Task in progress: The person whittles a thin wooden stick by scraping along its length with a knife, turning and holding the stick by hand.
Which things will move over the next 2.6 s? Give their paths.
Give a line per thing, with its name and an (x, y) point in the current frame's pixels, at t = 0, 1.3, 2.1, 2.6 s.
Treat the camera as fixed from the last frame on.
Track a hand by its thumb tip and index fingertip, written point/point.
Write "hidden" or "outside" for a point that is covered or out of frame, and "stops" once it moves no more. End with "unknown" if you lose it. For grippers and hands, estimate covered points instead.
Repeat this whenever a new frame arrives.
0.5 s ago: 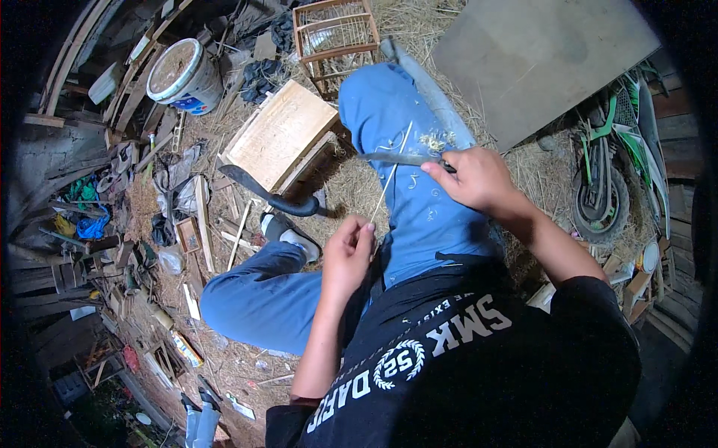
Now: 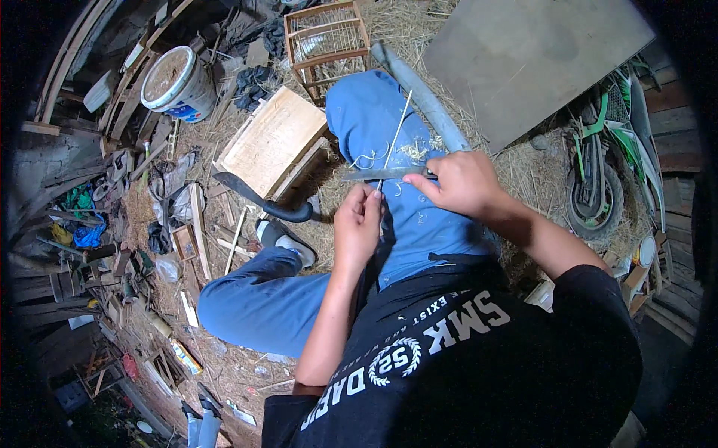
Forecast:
thin wooden stick: (396, 138) (392, 162) (392, 161) (365, 200)
knife with dark handle: (393, 174) (391, 168) (398, 167) (406, 148)
left hand: (377, 193)/(379, 202) (369, 211)/(375, 217) (366, 213)/(370, 218) (340, 252)/(343, 257)
right hand: (411, 178)/(444, 181) (406, 175)/(440, 179) (417, 172)/(448, 180) (423, 157)/(453, 167)

